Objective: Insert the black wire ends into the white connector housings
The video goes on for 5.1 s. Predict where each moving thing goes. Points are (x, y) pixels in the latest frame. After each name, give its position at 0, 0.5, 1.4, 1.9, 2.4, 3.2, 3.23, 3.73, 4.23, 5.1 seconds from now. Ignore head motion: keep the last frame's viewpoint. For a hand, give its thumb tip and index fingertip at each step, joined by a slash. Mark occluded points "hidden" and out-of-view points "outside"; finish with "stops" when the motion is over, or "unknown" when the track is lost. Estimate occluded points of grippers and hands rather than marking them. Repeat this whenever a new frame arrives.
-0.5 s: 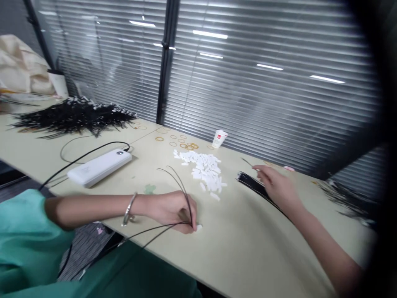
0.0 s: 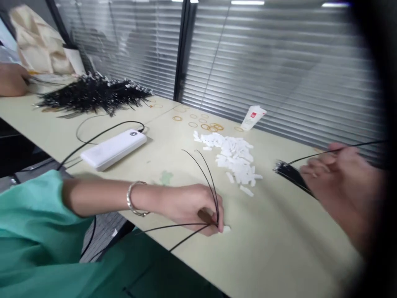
pair of black wires: (338, 149) (280, 195) (257, 205) (256, 205) (267, 214) (266, 216) (266, 216) (270, 230) (272, 218) hidden
left hand: (222, 234)/(220, 238) (215, 226)/(223, 226) (213, 223)/(218, 227) (214, 224)/(219, 227) (210, 223)/(218, 226) (211, 222)/(220, 222) (212, 222)/(220, 222) (212, 226)/(219, 221) (213, 224)/(219, 221) (213, 223)/(222, 225)
right hand: (332, 153)/(316, 157) (260, 211)/(249, 224) (228, 223)/(228, 222) (227, 219)/(227, 221) (227, 222)/(225, 224) (227, 228)/(224, 222) (227, 228)/(224, 222) (225, 232)/(222, 221) (228, 231)/(222, 222) unknown

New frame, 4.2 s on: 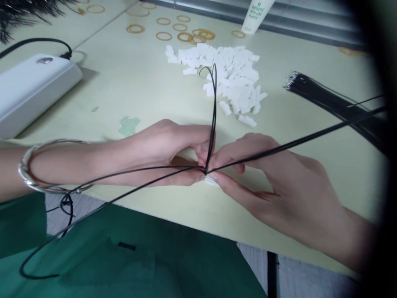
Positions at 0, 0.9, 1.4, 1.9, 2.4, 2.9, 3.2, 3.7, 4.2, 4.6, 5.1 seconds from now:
white connector with black wires: (207, 174) (208, 173) (206, 161) (207, 160) (206, 161) (206, 162) (207, 163) (208, 162) (209, 166) (211, 161) (210, 153)
pair of black wires: (295, 143) hidden hidden (300, 123) (293, 148) (291, 189) (291, 198) (301, 174) (244, 212) hidden hidden
left hand: (200, 172)/(208, 166) (200, 170)/(212, 170) (200, 160)/(206, 160) (205, 161)/(207, 160) (208, 163)/(206, 161) (207, 159)/(206, 164) (210, 159)/(205, 165) (206, 161)/(202, 169) (208, 165)/(204, 171) (202, 171)/(201, 174) (206, 161)/(219, 150)

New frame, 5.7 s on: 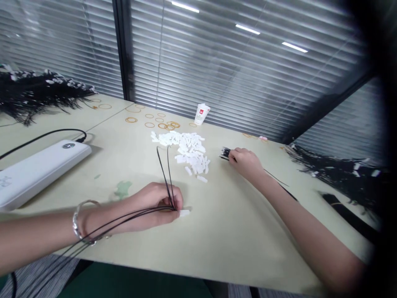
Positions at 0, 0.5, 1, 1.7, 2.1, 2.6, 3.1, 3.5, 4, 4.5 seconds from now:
small bunch of black wires: (248, 164) (266, 145) (251, 157) (222, 180) (231, 185) (225, 183) (232, 184) (237, 198) (236, 199) (237, 207)
left hand: (176, 213)/(179, 213) (173, 215)/(183, 217) (174, 214)/(185, 217) (176, 220)/(184, 222) (180, 217)/(186, 222) (180, 219)/(186, 222) (179, 221)/(184, 224) stops
right hand: (228, 156)/(230, 153) (275, 119)/(265, 114) unknown

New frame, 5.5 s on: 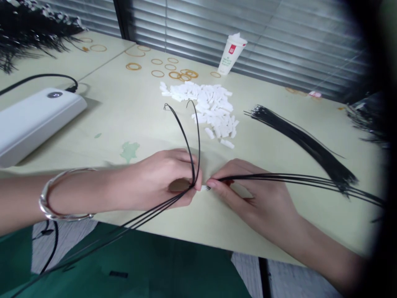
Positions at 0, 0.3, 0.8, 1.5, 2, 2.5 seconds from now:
small bunch of black wires: (292, 177) (290, 180) (290, 188) (290, 196) (290, 192) (292, 161)
left hand: (197, 191)/(201, 194) (198, 193)/(201, 195) (197, 191)/(201, 194) (198, 192)/(202, 195) (196, 188)/(201, 192) (205, 189)/(205, 187)
right hand: (213, 182)/(213, 187) (214, 182)/(212, 188) (218, 185)/(212, 191) (214, 185)/(209, 191) (214, 183)/(209, 194) (216, 177)/(223, 191)

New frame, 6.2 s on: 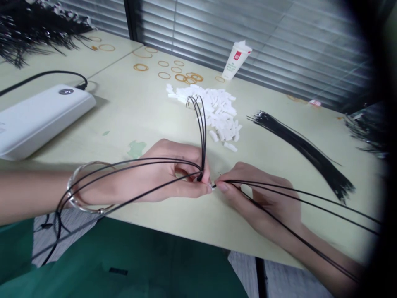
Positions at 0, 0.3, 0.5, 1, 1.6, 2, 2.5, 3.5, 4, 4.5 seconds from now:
white connector with black wires: hidden (203, 176) (203, 176) (199, 176) (197, 178) (201, 181) (202, 184) (204, 192) (207, 196) (210, 187)
small bunch of black wires: (292, 197) (293, 204) (295, 199) (292, 208) (289, 209) (288, 194) (286, 204) (275, 204) (273, 226) (279, 218)
right hand: (222, 189)/(220, 191) (222, 188)/(220, 190) (220, 188)/(217, 192) (230, 178)/(222, 171) (226, 181)/(210, 176) (222, 178)/(217, 172) (222, 184)/(217, 180) (230, 194)/(229, 189) (252, 225)/(233, 206) (263, 223)/(241, 205)

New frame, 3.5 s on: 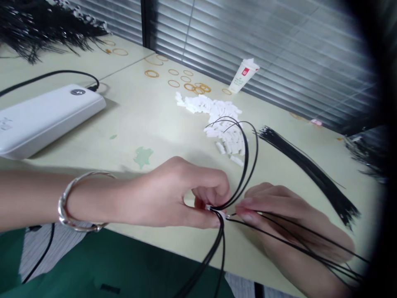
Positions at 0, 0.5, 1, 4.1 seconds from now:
white connector with black wires: (215, 210) (219, 217) (224, 208) (212, 193)
small bunch of black wires: (295, 234) (294, 260) (298, 250) hidden
left hand: (219, 224)/(219, 214) (224, 235)/(222, 220) (229, 218)/(230, 215) (222, 192)/(219, 177)
right hand: (241, 215)/(243, 212) (265, 252)/(250, 232) (276, 251)/(257, 232) unknown

